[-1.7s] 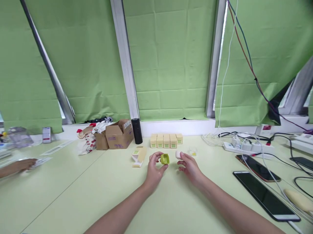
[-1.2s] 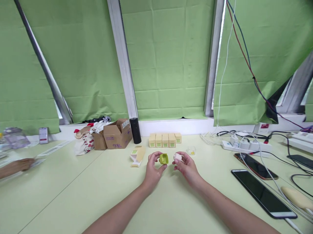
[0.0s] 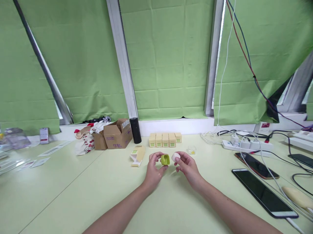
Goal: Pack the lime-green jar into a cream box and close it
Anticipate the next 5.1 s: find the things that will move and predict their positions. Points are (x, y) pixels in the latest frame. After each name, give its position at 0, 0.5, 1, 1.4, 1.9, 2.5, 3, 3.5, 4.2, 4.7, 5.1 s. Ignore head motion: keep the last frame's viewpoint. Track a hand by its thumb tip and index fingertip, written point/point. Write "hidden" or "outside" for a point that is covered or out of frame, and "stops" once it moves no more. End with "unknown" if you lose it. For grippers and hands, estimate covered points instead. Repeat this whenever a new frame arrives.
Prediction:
small white insert: (176, 157) (175, 158) (173, 160) (173, 161) (173, 162) (174, 160) (172, 161) (171, 163) stops
left hand: (166, 166)/(164, 155) (165, 166)/(165, 156) (166, 167)/(166, 157) (168, 168)/(168, 158) (168, 170)/(168, 159) (170, 166)/(169, 153) (168, 165)/(169, 154) (169, 161)/(169, 153) (170, 162)/(171, 154) (170, 161)/(170, 154) (173, 165)/(171, 154)
right hand: (176, 158)/(176, 155) (176, 159)/(174, 155) (173, 161)/(172, 158) (173, 162)/(171, 159) (173, 161)/(171, 155) (173, 160)/(173, 157) (172, 163)/(172, 161) (173, 167)/(170, 158) (173, 166)/(167, 159) (173, 166)/(166, 159) (175, 168)/(167, 159)

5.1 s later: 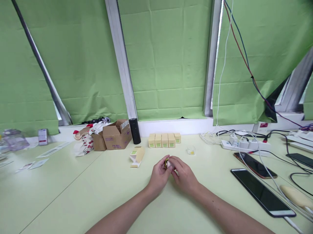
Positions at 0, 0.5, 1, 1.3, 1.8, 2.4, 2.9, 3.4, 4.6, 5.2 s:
lime-green jar lid: (167, 162) (167, 163) (167, 163) (167, 163) (170, 161) (169, 162) (170, 159) (170, 163) (167, 157) (164, 155)
small white insert: (170, 164) (169, 164) (169, 164) (169, 164) (171, 163) (171, 160) (173, 157) (173, 159) hidden (166, 158)
left hand: (173, 166)/(171, 155) (172, 165)/(172, 156) (172, 165)/(172, 156) (172, 165)/(172, 155) (173, 165)/(171, 155) (166, 160)/(165, 154) (166, 165)/(169, 155) (166, 167)/(171, 158) (165, 161)/(166, 155) (162, 155)/(165, 158)
right hand: (174, 169)/(166, 159) (175, 168)/(167, 160) (175, 168)/(167, 160) (175, 169)/(167, 161) (174, 169)/(170, 157) (174, 166)/(173, 157) (175, 160)/(175, 156) (174, 159)/(173, 158) (190, 152)/(189, 149) (193, 155)/(191, 155)

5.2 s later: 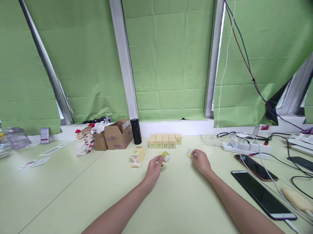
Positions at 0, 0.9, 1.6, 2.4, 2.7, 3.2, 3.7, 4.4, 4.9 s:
lime-green jar lid: (165, 155) (162, 154) (163, 155) (165, 157) (166, 157) (168, 158) (169, 159) stops
clear jar with yellow label: (191, 154) (178, 159) (174, 161) (172, 162) (172, 163) (171, 165) stops
left hand: (163, 156)/(166, 158) (160, 154)/(163, 156) (161, 155)/(164, 158) (164, 157)/(166, 161) (165, 157)/(166, 161) (167, 159)/(168, 161) stops
right hand: (193, 156)/(192, 156) (183, 156)/(180, 152) (175, 160)/(177, 155) (180, 156)/(176, 158) (178, 159)/(176, 159) (175, 163)/(175, 160) (173, 166)/(173, 158) stops

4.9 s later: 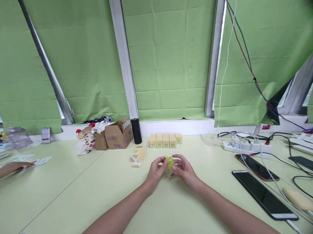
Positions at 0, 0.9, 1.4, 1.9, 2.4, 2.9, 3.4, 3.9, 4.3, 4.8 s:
lime-green jar lid: (170, 161) (171, 159) (171, 157) (176, 156) (174, 156) (172, 158) (171, 161) (170, 160) (169, 162) (170, 165)
clear jar with yellow label: (171, 166) (172, 163) (172, 162) (177, 160) (176, 160) (174, 162) (173, 163) (172, 164) (170, 167) (170, 170)
left hand: (168, 161)/(169, 160) (170, 166)/(168, 158) (170, 166)/(167, 155) (171, 166)/(170, 159) (169, 165)/(168, 157) (169, 162)/(166, 155) (170, 167)/(167, 155) (168, 166)/(168, 157) (166, 168)/(167, 159) (168, 171)/(170, 162)
right hand: (172, 166)/(173, 158) (174, 162)/(173, 156) (177, 160)/(174, 154) (181, 157)/(177, 151) (180, 158)/(177, 150) (177, 160)/(179, 151) (174, 166)/(176, 152) (175, 166)/(176, 153) (180, 164)/(179, 154) (180, 164)/(179, 155)

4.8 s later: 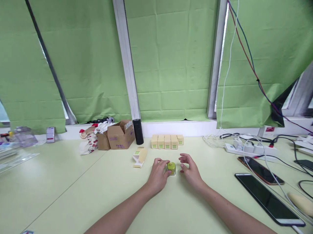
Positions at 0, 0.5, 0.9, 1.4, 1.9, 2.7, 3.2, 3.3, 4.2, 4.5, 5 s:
cream box with green label: (140, 157) (140, 157) (140, 157) (144, 152) (164, 147) (176, 157) (172, 161) (172, 162) (167, 154) (167, 151) (170, 154)
left hand: (170, 172)/(171, 163) (155, 160)/(156, 151) (142, 156)/(137, 147) (142, 155)/(142, 147) (160, 158)/(162, 149) (165, 165)/(166, 154) (166, 167)/(167, 158) (164, 166)/(167, 160) (165, 163)/(162, 152) (163, 160)/(159, 148) (165, 159)/(162, 153)
right hand: (181, 165)/(180, 156) (183, 164)/(182, 158) (182, 164)/(181, 158) (182, 163)/(181, 158) (177, 163)/(177, 156) (177, 165)/(178, 155) (182, 167)/(176, 158) (183, 166)/(179, 155) (181, 166)/(177, 158) (180, 169)/(175, 158) (179, 170)/(173, 159)

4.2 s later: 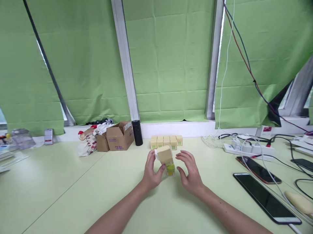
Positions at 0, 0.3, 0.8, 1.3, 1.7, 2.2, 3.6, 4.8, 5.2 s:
cream box with green label: (165, 155) (165, 152) (169, 155) stops
left hand: (164, 164)/(162, 153) (163, 161)/(158, 149) (164, 160)/(161, 154) (166, 166)/(165, 156) (167, 166)/(167, 157) (166, 164)/(167, 158) (169, 170)/(170, 154) unknown

